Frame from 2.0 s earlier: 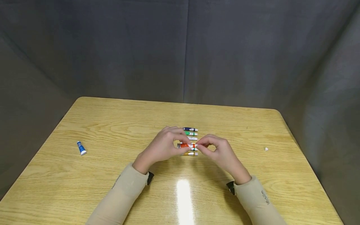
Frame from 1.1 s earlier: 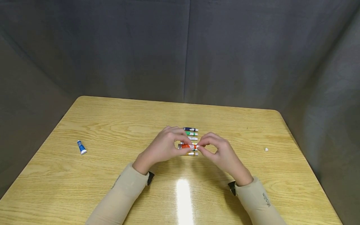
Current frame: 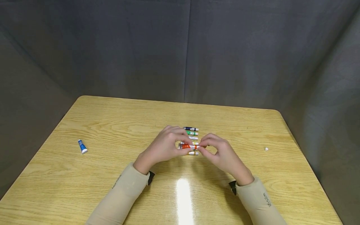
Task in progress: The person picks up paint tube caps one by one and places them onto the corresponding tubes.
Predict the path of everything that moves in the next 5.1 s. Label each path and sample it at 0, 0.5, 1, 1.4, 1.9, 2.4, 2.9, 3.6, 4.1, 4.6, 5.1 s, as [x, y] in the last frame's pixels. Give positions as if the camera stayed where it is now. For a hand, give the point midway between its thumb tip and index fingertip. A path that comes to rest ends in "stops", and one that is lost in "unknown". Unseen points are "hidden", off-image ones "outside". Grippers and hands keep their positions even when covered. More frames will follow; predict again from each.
red paint tube: [188, 147] [188, 146] [189, 145] [191, 148] [193, 150] [192, 155] [189, 159] stops
small white cap: [199, 148] [199, 147] [200, 146] [201, 149] [203, 150] [200, 155] [197, 160] stops
left hand: [192, 147] [192, 146] [193, 145] [195, 146] [196, 150] [193, 154] [192, 159] [191, 160] [190, 159] [191, 159] [187, 157]
right hand: [197, 147] [198, 146] [199, 146] [200, 147] [202, 149] [217, 145] [242, 139] [259, 143] [260, 147] [259, 148] [256, 145]

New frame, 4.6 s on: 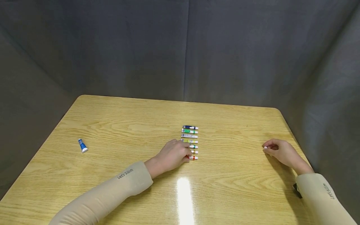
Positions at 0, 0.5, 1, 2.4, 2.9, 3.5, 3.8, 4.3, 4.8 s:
blue paint tube: [83, 146] [83, 146] [83, 146] [83, 146] [81, 141] [87, 140] [90, 138] [98, 136] [112, 134]
small white cap: [265, 148] [262, 145] [255, 138] [242, 134] stops
left hand: [190, 157] [187, 155] [163, 142] [94, 139] [88, 142] [93, 141] [96, 139] [105, 137] [118, 135]
right hand: [259, 146] [256, 144] [249, 138] [237, 134] [237, 135] [237, 134] [236, 133] stops

